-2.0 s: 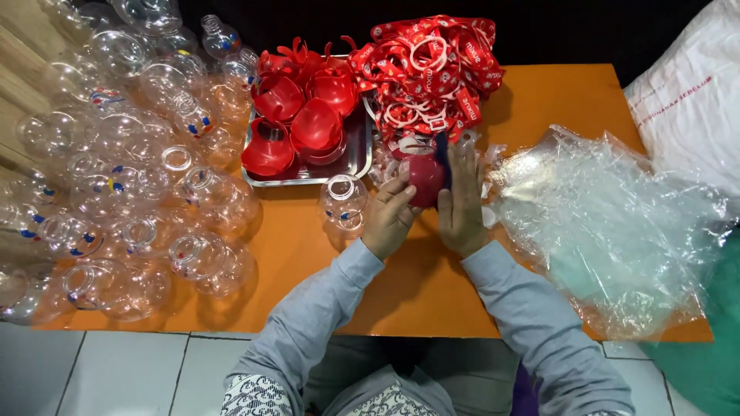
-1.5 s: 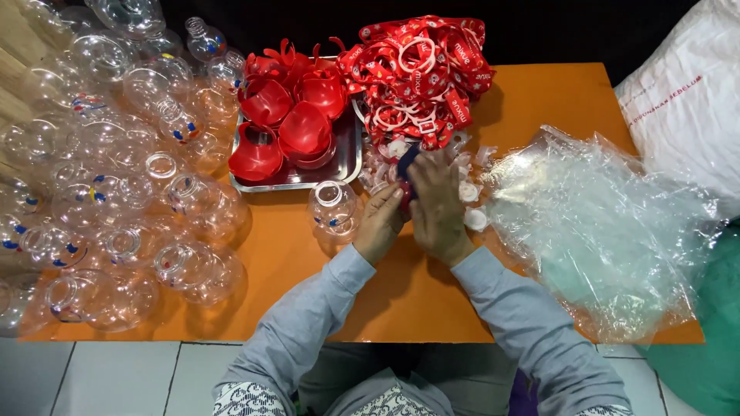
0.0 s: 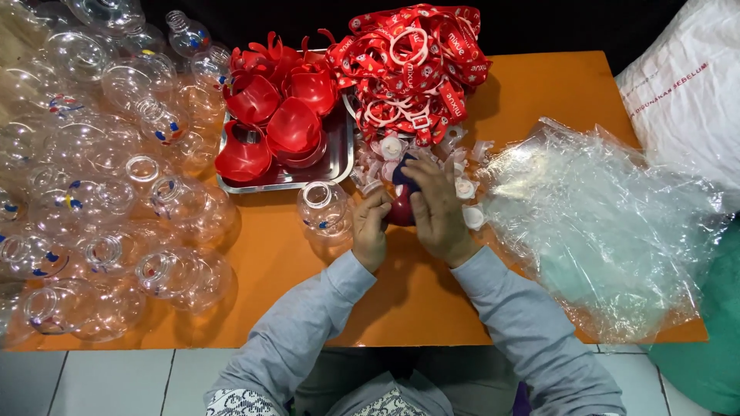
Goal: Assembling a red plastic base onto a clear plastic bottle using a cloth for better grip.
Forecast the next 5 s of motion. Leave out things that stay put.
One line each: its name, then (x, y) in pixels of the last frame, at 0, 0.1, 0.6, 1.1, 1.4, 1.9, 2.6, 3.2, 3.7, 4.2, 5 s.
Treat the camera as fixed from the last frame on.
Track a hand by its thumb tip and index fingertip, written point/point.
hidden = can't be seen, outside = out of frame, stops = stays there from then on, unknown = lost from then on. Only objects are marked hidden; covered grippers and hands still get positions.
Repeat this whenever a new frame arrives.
red plastic base: (404, 205) (406, 207) (400, 194) (402, 195) (400, 188) (404, 192) (417, 213) (401, 211) (401, 223) (407, 206) (408, 208)
dark blue cloth: (406, 173) (409, 175) (420, 168) (413, 171) (393, 186) (425, 171) (444, 227) (459, 199) (406, 197) (398, 218) (402, 220)
left hand: (389, 204)/(396, 217) (392, 206)/(395, 217) (376, 187)/(382, 190) (382, 188)/(392, 188) (372, 178)/(390, 171) (381, 181)/(392, 172) (423, 223)/(411, 179) (386, 189)/(412, 172) (390, 192)/(399, 182) (380, 187)/(399, 181) (389, 185)/(412, 184)
right hand: (414, 193)/(401, 167) (425, 183)/(410, 170) (421, 194)/(417, 168) (415, 195)/(416, 156) (391, 208)/(382, 174) (426, 196)/(431, 161) (460, 197)/(442, 214) (468, 193)/(465, 170) (418, 207)/(415, 186) (401, 233)/(392, 231) (408, 234)/(386, 223)

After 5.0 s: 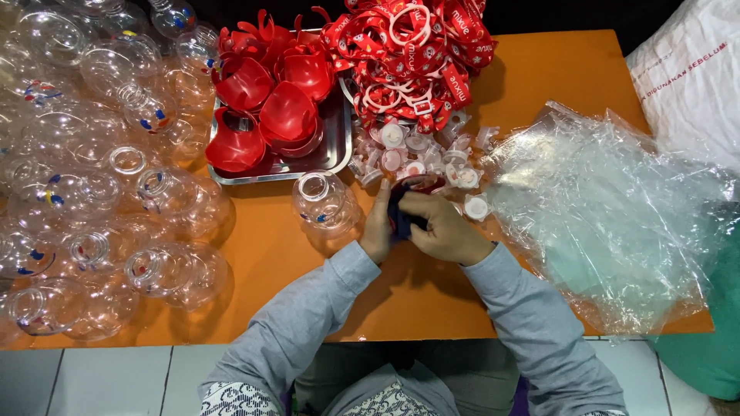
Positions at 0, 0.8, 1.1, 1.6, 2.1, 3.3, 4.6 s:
dark blue cloth: (405, 211) (415, 195) (417, 189) (405, 215) (395, 197) stops
left hand: (392, 175)/(416, 173) (385, 183)/(407, 182) (384, 182)/(405, 176) (390, 181)/(418, 170) (383, 176)/(400, 171) (379, 177)/(411, 168) (383, 178)/(408, 166)
right hand: (411, 225)/(388, 215) (408, 198)/(408, 192) (422, 193)/(419, 188) (407, 230)/(389, 218) (393, 207)/(390, 200) (390, 211)/(383, 204) (396, 207)/(388, 198)

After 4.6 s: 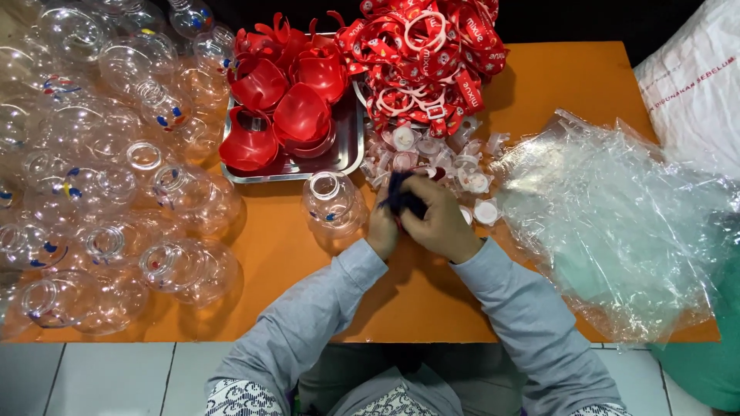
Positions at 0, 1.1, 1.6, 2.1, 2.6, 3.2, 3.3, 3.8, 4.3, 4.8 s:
red plastic base: (409, 191) (404, 207) (407, 209) (409, 199) (416, 190) (428, 185) (425, 185) (412, 190) (413, 200) (412, 202)
dark blue cloth: (404, 196) (409, 205) (410, 194) (405, 210) (437, 196) (485, 156) (486, 157) (452, 178) (452, 180) (434, 191)
left hand: (390, 178)/(414, 167) (386, 179)/(410, 174) (382, 178)/(412, 177) (391, 173)/(422, 167) (398, 179)/(411, 156) (426, 183)/(416, 168) (429, 179)/(418, 169) (431, 182)/(434, 197) (415, 180)/(422, 199) (430, 192)/(426, 190)
right hand: (402, 207)/(395, 198) (404, 209)/(401, 202) (413, 207)/(412, 199) (405, 223)/(395, 208) (417, 219)/(412, 188) (476, 156)/(474, 133) (479, 154)/(475, 131) (451, 171)/(453, 148) (456, 176)/(456, 169) (438, 198)/(444, 151)

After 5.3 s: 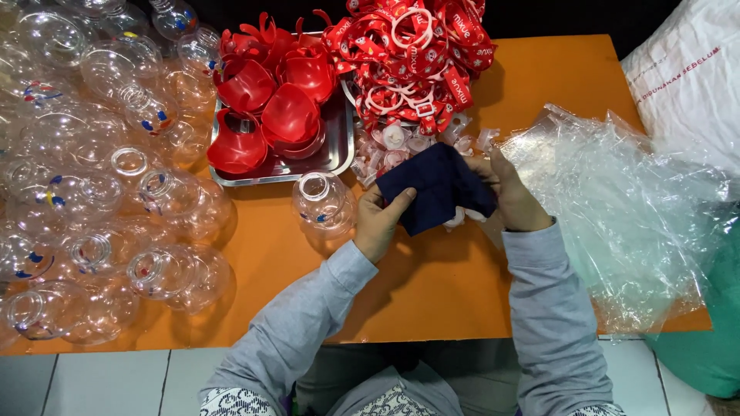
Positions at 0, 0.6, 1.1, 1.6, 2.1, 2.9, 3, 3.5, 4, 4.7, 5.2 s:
red plastic base: (399, 203) (394, 205) (391, 181) (396, 176) (394, 180) (410, 188) (413, 187) (395, 186) (409, 191) stops
dark blue cloth: (435, 188) (416, 188) (386, 183) (391, 179) (408, 168) (426, 149) (432, 147) (415, 165) (429, 174) (404, 189) (400, 182)
left hand: (417, 185)/(409, 189) (416, 192)/(409, 190) (392, 183)/(400, 183) (373, 176)/(390, 169) (390, 187)/(405, 183) (397, 194)/(411, 177) (396, 190)/(412, 171) (382, 179)/(397, 167) (383, 187)/(395, 177) (413, 228)/(424, 212) (412, 218)/(429, 213)
right hand: (494, 146)/(441, 159) (435, 179)/(443, 171) (399, 204)/(397, 165) (395, 202)/(388, 168) (404, 193)/(405, 155) (435, 176)/(428, 140) (447, 175)/(438, 143) (416, 197)/(424, 157) (420, 211)/(429, 169) (408, 216)/(405, 179) (416, 208)/(407, 186)

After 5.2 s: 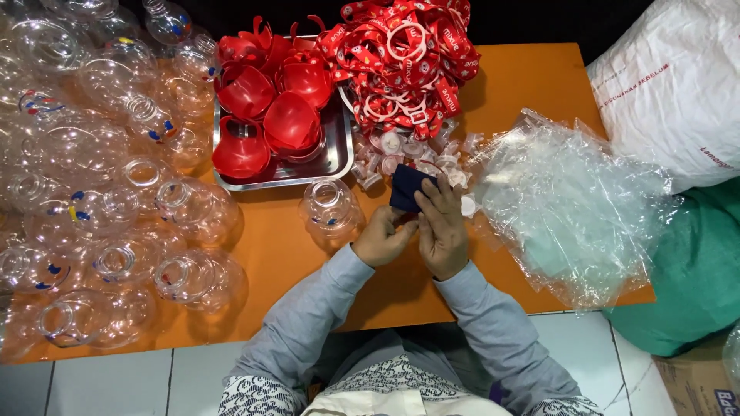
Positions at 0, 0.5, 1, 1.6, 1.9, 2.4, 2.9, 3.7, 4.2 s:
red plastic base: (415, 192) (424, 198) (427, 199) (417, 189) (411, 183) (414, 179) (413, 173) (408, 182) (399, 174)
dark blue cloth: (410, 188) (448, 177) (428, 160) (447, 167) (422, 190) (391, 192) (402, 183) (443, 173) (399, 188)
left hand: (418, 217)/(433, 213) (415, 211)/(421, 187) (424, 218)/(439, 197) (406, 202)/(411, 173) (403, 195)/(407, 169) (376, 180)/(390, 171) (385, 189)/(391, 170) (401, 188)/(384, 158) (370, 165)/(395, 149)
right hand: (424, 211)/(416, 191) (451, 196)/(450, 174) (425, 171)/(421, 156) (450, 173)/(441, 155) (411, 209)/(414, 184) (387, 223)/(381, 197) (400, 215)/(399, 182) (438, 184)/(437, 160) (392, 199)/(383, 183)

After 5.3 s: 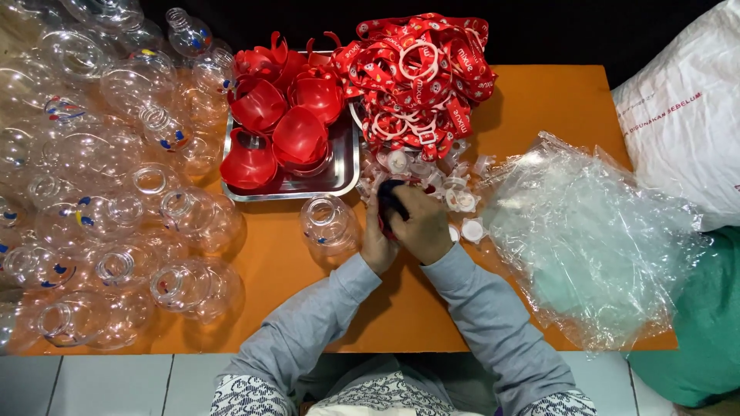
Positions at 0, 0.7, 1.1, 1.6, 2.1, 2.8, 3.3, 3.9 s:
red plastic base: (391, 210) (401, 202) (396, 210) (400, 209) (408, 226) (437, 232) (396, 265) (390, 282)
dark blue cloth: (392, 201) (390, 212) (391, 206) (406, 215) (419, 257) (385, 276) stops
clear plastic bottle: (330, 226) (330, 226) (330, 226) (330, 226) (330, 226) (330, 226) (347, 236) (365, 262)
left hand: (371, 195)/(394, 184) (366, 195)/(388, 183) (369, 205)/(389, 188) (381, 215)/(393, 184) (428, 244)/(386, 197) (385, 258)/(333, 242) (358, 254)/(321, 211) (377, 292)/(353, 236)
right hand: (388, 205)/(387, 194) (386, 226)/(380, 213) (386, 211)/(384, 201) (410, 210)/(415, 203) (431, 223)/(429, 228) (478, 221)/(453, 230) (420, 237)/(410, 258) (397, 242)/(395, 264)

